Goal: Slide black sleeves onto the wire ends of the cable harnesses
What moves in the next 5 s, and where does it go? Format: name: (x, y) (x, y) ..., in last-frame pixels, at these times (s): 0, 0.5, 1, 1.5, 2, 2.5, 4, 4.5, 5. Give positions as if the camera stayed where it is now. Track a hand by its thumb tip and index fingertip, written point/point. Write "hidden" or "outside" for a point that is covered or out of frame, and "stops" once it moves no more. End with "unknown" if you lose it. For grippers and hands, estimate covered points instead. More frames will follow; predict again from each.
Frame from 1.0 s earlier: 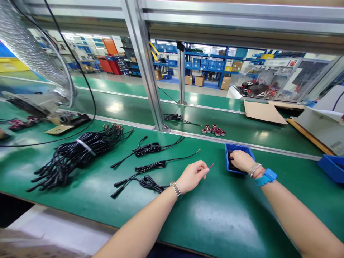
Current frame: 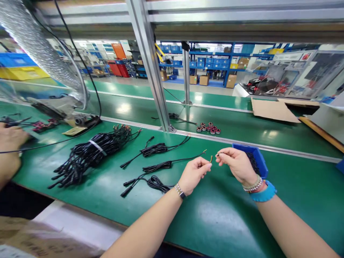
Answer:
coiled black cable harness: (158, 184) (159, 184) (160, 184) (159, 185) (159, 186) (157, 186) (155, 188) stops
coiled black cable harness: (157, 167) (157, 167) (157, 167) (157, 167) (157, 167) (157, 167) (157, 167) (157, 167) (163, 176)
left hand: (212, 164)/(209, 168) (215, 168)/(211, 171) (212, 165)/(211, 169) (212, 166)/(209, 168) (212, 166)/(209, 169) (209, 163)/(205, 166) (207, 161)/(204, 164) (199, 153)/(204, 152) (210, 163)/(213, 169)
right hand: (219, 154)/(217, 154) (219, 159)/(216, 158) (214, 164)/(214, 168) (218, 158)/(217, 156) (218, 159)/(216, 158) (217, 158)/(217, 157) (213, 159)/(209, 152) (205, 153)/(204, 156) (215, 165)/(212, 154)

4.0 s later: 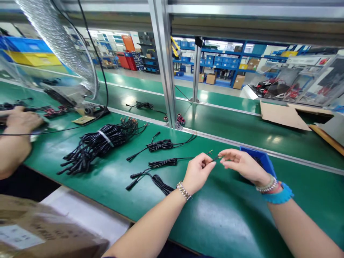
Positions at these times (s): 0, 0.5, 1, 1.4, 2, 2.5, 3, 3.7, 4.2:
coiled black cable harness: (163, 163) (162, 163) (171, 174) (176, 174) stops
left hand: (215, 162)/(212, 165) (208, 153)/(212, 152) (219, 164)/(222, 171) (222, 169)/(221, 177) (221, 167)/(222, 169) (222, 167)/(222, 174) (223, 168)/(219, 177) (223, 168)/(222, 177) (223, 169)/(223, 177)
right hand: (221, 161)/(217, 153) (212, 154)/(210, 156) (225, 167)/(222, 155) (226, 164)/(224, 167) (267, 174)/(249, 160) (256, 174)/(241, 160) (255, 173)/(240, 164) (247, 166)/(243, 154) (248, 169)/(242, 159)

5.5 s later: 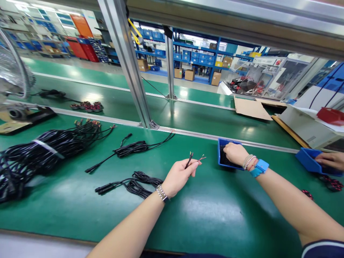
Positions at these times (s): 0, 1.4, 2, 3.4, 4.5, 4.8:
small black sleeve: hidden (198, 147) (202, 147) (198, 155) (199, 152) (198, 152)
left hand: (199, 163)/(197, 174) (191, 156)/(193, 157) (195, 159)/(195, 161) stops
right hand: (228, 153)/(227, 155) (199, 150)/(197, 152) (203, 148)/(202, 150) (199, 156)/(198, 156) (204, 149)/(204, 141) (204, 149)/(204, 141)

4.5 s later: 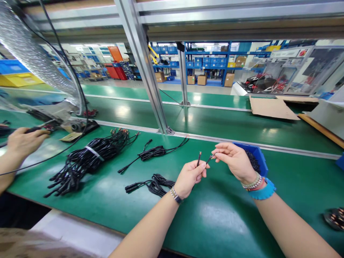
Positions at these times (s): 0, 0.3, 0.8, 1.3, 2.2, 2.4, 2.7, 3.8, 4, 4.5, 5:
coiled black cable harness: (156, 188) (156, 188) (155, 189) (187, 167) (185, 119) stops
coiled black cable harness: (162, 181) (163, 180) (161, 180) (195, 156) (186, 117) stops
coiled black cable harness: (153, 154) (153, 154) (153, 154) (153, 154) (144, 156) (158, 173) (156, 186) (165, 189) (163, 190) (160, 187) (160, 186)
small black sleeve: (211, 157) (211, 157) (201, 152) hidden hidden hidden hidden hidden hidden hidden hidden
small black sleeve: hidden hidden hidden hidden hidden hidden hidden hidden hidden (223, 150) (212, 154)
left hand: (207, 164)/(209, 168) (207, 163)/(208, 168) (201, 158)/(206, 162) (185, 145)/(186, 139) (165, 154)/(171, 152) (181, 179)/(187, 178) (198, 187)/(196, 181) (220, 174)/(218, 175) (216, 169)/(213, 171) (209, 164)/(210, 163) (208, 163)/(211, 163)
right hand: (217, 154)/(216, 147) (217, 154)/(216, 147) (209, 162)/(206, 159) (202, 126)/(205, 130) unknown

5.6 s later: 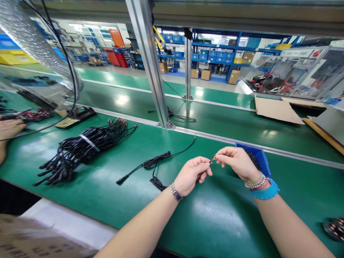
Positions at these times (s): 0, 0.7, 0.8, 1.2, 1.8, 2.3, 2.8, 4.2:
left hand: (210, 163)/(210, 164) (208, 161)/(204, 160) (208, 161)/(205, 161) (210, 164)/(208, 163) (211, 164)/(210, 164) (212, 167)/(209, 167) (212, 168)/(209, 167) (205, 158)/(210, 159)
right hand: (215, 157)/(214, 159) (216, 154)/(213, 151) (216, 154)/(213, 151) (211, 160)/(211, 144) (239, 158)/(237, 160) (227, 154)/(228, 154) (220, 157)/(220, 158) (208, 156)/(206, 159)

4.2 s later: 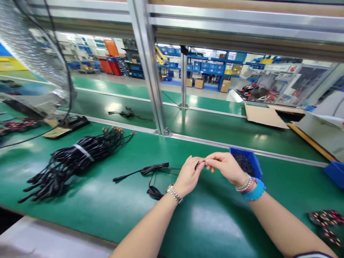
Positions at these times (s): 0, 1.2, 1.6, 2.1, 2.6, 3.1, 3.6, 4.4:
coiled black cable harness: (155, 168) (168, 172) stops
small black sleeve: hidden hidden (236, 157) (226, 157) (214, 158) (214, 157) (211, 160) (215, 157)
left hand: (204, 163)/(209, 164) (211, 169)/(210, 180) (209, 166)/(210, 167) (209, 166)/(209, 169) (208, 166)/(204, 170) (208, 167)/(204, 171) (209, 166)/(206, 172) (210, 168)/(207, 172)
right hand: (207, 160)/(205, 163) (246, 160)/(245, 162) (236, 159)/(236, 160) (208, 170)/(208, 173) (216, 158)/(214, 157) (216, 157)/(213, 157) (212, 162)/(210, 164) (218, 157)/(214, 157)

